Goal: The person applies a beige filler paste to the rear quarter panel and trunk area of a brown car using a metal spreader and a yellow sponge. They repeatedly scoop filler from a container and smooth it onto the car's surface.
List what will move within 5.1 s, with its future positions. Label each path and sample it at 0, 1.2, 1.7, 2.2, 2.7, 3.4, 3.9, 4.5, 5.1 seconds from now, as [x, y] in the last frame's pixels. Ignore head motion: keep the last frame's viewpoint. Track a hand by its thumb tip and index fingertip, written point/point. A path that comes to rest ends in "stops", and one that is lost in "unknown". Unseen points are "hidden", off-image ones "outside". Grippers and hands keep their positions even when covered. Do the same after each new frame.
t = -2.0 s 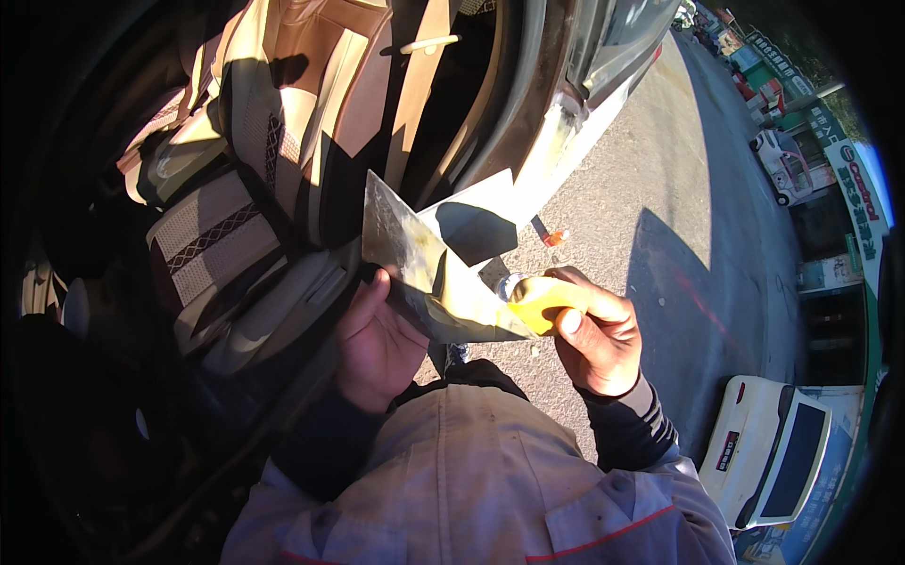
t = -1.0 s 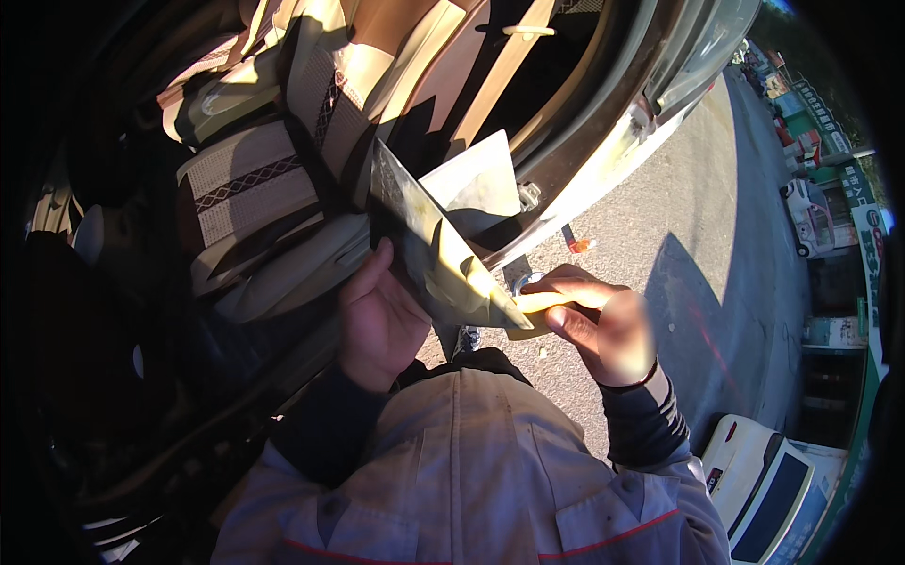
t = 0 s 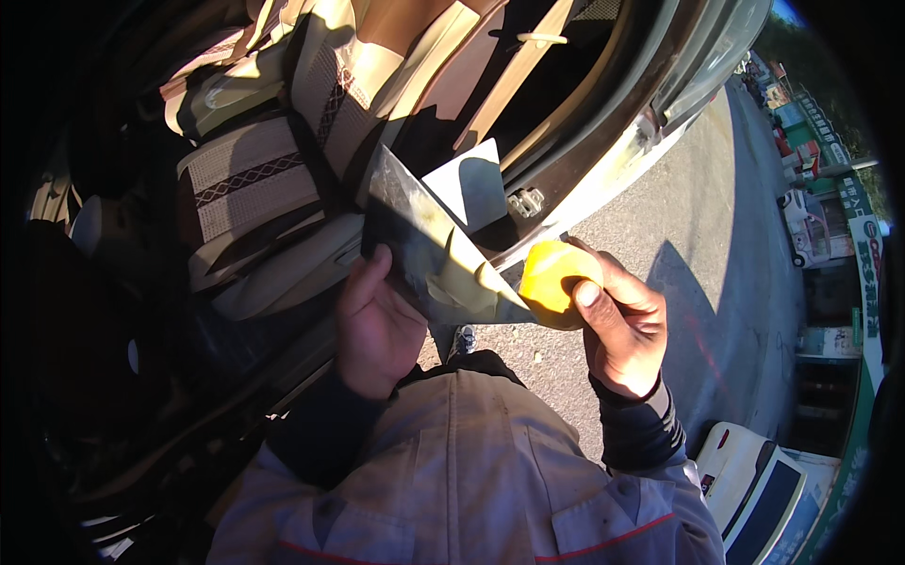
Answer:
metal putty scrapers with beige filler: [431, 251] [413, 245] [409, 240] [402, 238] [433, 276] [407, 269] [458, 298] [446, 305] [442, 262]
yellow plastic spreader: [554, 280] [526, 299] [532, 289] [519, 296] [517, 317] [556, 309] [556, 286] [511, 278] [560, 334]
left hand: [373, 252]/[399, 223] [357, 247]/[386, 218] [355, 243]/[382, 213] [348, 240]/[377, 213] [383, 254]/[422, 228] [359, 269]/[390, 245] [417, 279]/[454, 259] [407, 281]/[429, 264] [393, 273]/[410, 246]
right hand: [578, 296]/[572, 247] [539, 319]/[532, 280] [553, 309]/[548, 267] [547, 309]/[537, 271] [540, 294]/[515, 282] [557, 336]/[567, 319] [555, 300]/[547, 294] [534, 268]/[514, 278] [568, 334]/[582, 318]

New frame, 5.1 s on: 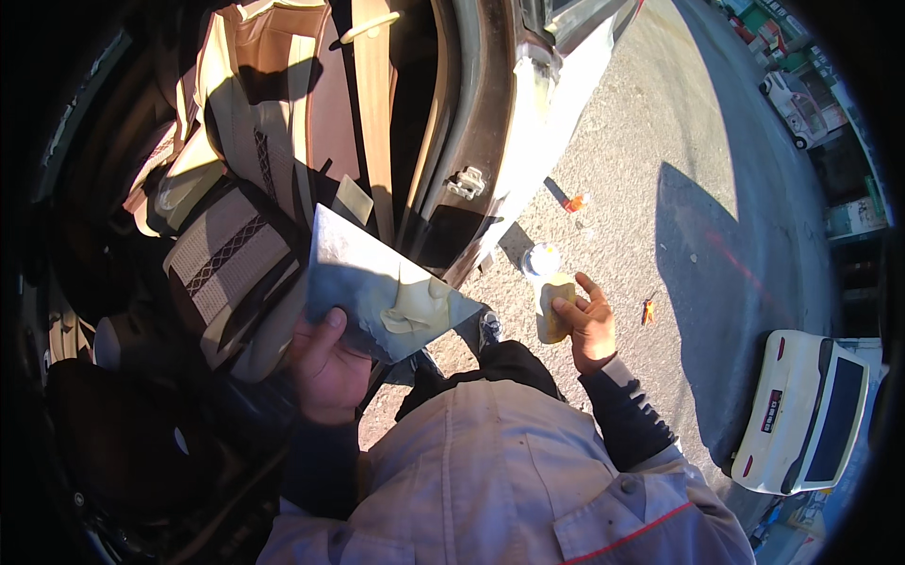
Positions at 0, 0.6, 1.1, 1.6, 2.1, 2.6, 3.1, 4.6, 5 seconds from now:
metal putty scrapers with beige filler: [375, 285] [371, 261] [375, 268] [424, 282] [370, 284] [373, 294] [366, 295] [354, 315] [360, 315]
yellow plastic spreader: [553, 305] [507, 289] [489, 284] [529, 264] [577, 222] [556, 167] [551, 151] [536, 190] [544, 192]
left hand: [330, 313]/[341, 281] [366, 315]/[352, 271] [376, 327]/[351, 280] [429, 345]/[434, 324] [341, 320]/[338, 289] [346, 329]/[338, 301] [343, 331]/[333, 304] [326, 350]/[320, 323] [334, 350]/[326, 323]
right hand: [558, 304]/[575, 280] [524, 293]/[511, 271] [500, 283]/[489, 267] [556, 253]/[536, 233] [585, 231]/[580, 209] [565, 201]/[538, 187] [563, 189]/[538, 172] [540, 227]/[520, 210] [542, 230]/[523, 211]

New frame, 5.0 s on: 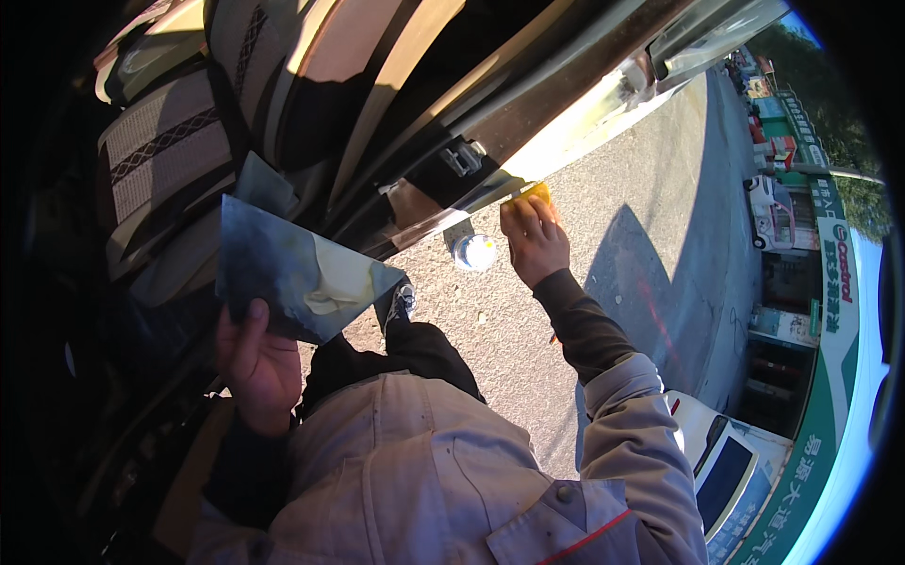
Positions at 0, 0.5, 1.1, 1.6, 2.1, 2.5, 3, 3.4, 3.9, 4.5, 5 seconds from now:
metal putty scrapers with beige filler: [294, 271] [279, 276] [274, 273] [373, 247] [395, 223] [377, 214] [358, 181] [360, 209] [412, 281] [264, 237] [326, 259]
yellow plastic spreader: [532, 196] [508, 198] [507, 220] [568, 252] [547, 305] [586, 260] [519, 298] [602, 291] [523, 305] [543, 279] [544, 247]
left hand: [251, 308]/[250, 270] [239, 313]/[239, 277] [234, 313]/[231, 275] [301, 251]/[326, 207] [327, 229]/[352, 172] [307, 218]/[339, 162] [278, 198]/[314, 145] [282, 220]/[314, 162] [328, 264]/[364, 193] [227, 229]/[245, 193] [302, 243]/[338, 243]
right hand: [513, 233]/[502, 208] [496, 235]/[483, 213] [490, 250]/[477, 230] [607, 266]/[586, 235] [580, 347]/[574, 282] [647, 289]/[627, 237] [539, 327]/[542, 277] [679, 336]/[655, 262] [577, 277]/[527, 264] [551, 275]/[543, 253] [551, 246]/[550, 226]

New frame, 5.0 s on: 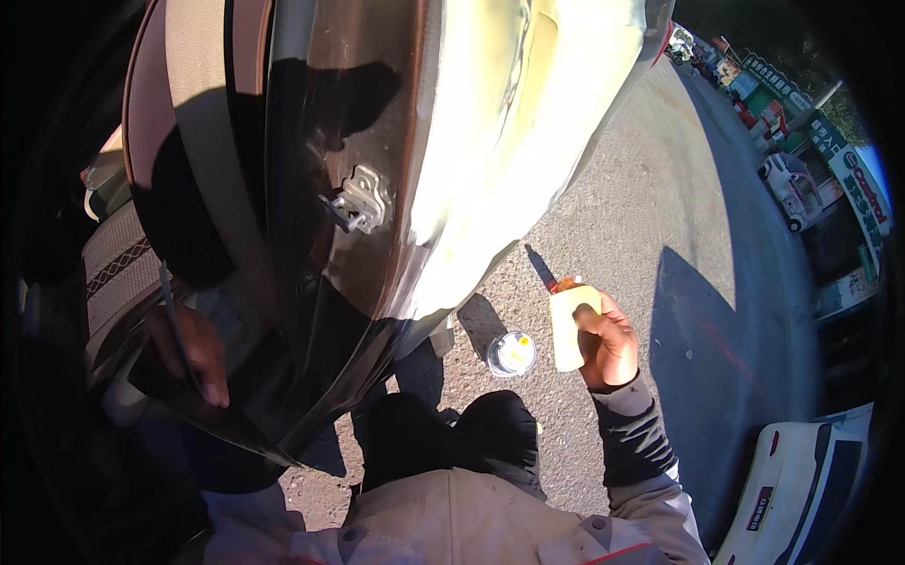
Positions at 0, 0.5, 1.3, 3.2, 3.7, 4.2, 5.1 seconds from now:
metal putty scrapers with beige filler: [191, 393] [294, 355] [321, 353] [314, 365] stops
yellow plastic spreader: [571, 323] [633, 195] [557, 13] [470, 212] [432, 278] [411, 319] [487, 316]
left hand: [164, 369]/[195, 369] [279, 362]/[301, 368] [286, 355]/[290, 321] [281, 370]/[287, 332] stops
right hand: [582, 318]/[572, 289] [631, 206]/[646, 175] [609, 50]/[583, 12] [489, 236]/[483, 207] [453, 300]/[438, 270] [427, 337]/[409, 315] [491, 328]/[485, 304]

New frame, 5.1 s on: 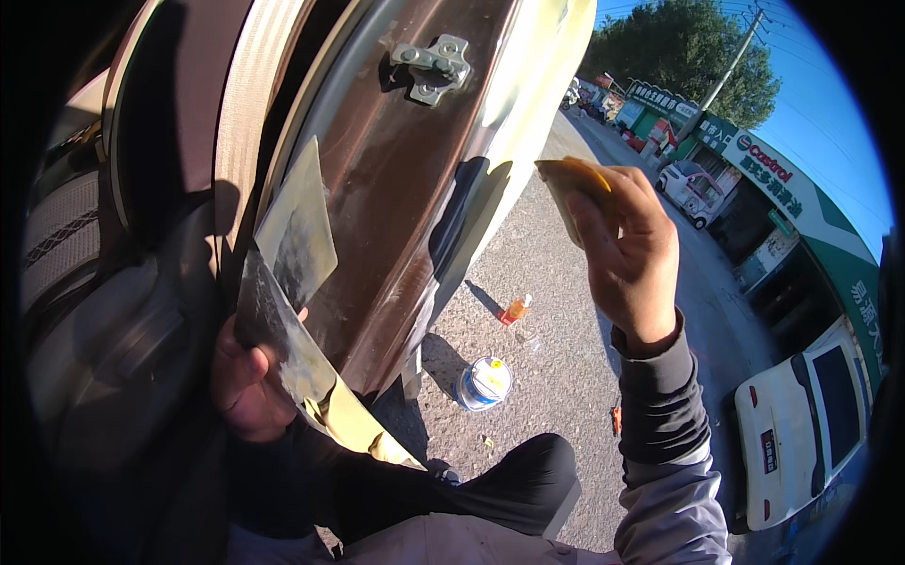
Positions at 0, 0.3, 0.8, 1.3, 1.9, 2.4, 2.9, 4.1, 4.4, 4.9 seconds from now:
metal putty scrapers with beige filler: [297, 353] [315, 352] [310, 349] [305, 353] [300, 358] [302, 364] [304, 364] [293, 356] stops
yellow plastic spreader: [570, 186] [631, 30] outside outside [574, 25] [541, 88] [492, 174] [615, 69] [632, 1] outside
left hand: [250, 355]/[265, 298] [271, 361]/[286, 298] [268, 361]/[278, 299] [267, 362]/[271, 310] [260, 366]/[270, 313] [259, 372]/[270, 314] [260, 369]/[270, 308] [252, 372]/[260, 302] stops
right hand: [576, 201]/[568, 171] [641, 36]/[626, 20] outside outside [597, 40]/[582, 21] [556, 107]/[550, 86] [501, 190]/[492, 159] [617, 78]/[607, 56] [636, 3]/outside outside

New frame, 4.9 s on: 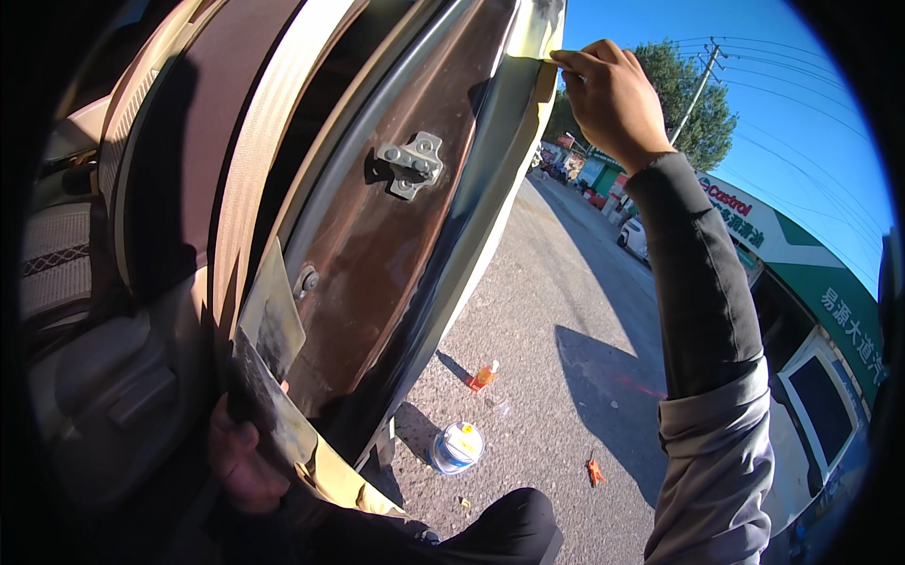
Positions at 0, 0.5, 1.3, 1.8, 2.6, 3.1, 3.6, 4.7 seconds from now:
metal putty scrapers with beige filler: [283, 417] [281, 419] [284, 423] [282, 426] [282, 422] [336, 416] [340, 424] [314, 434]
yellow plastic spreader: [557, 59] [540, 103] [495, 204] [446, 286] [414, 386] [495, 437] [519, 442] [575, 228]
left hand: [243, 434]/[246, 373] [244, 428]/[246, 371] [241, 432]/[244, 374] [239, 440]/[243, 375] [237, 438]/[234, 364] [280, 431]/[277, 371] [281, 432]/[291, 365] [250, 444]/[252, 374]
right hand: [567, 69]/[556, 54] [554, 114]/[543, 98] [509, 215]/[502, 196] [464, 298]/[457, 272] [425, 400]/[415, 374] [518, 456]/[489, 417] [550, 413]/[518, 393] [592, 219]/[578, 202]

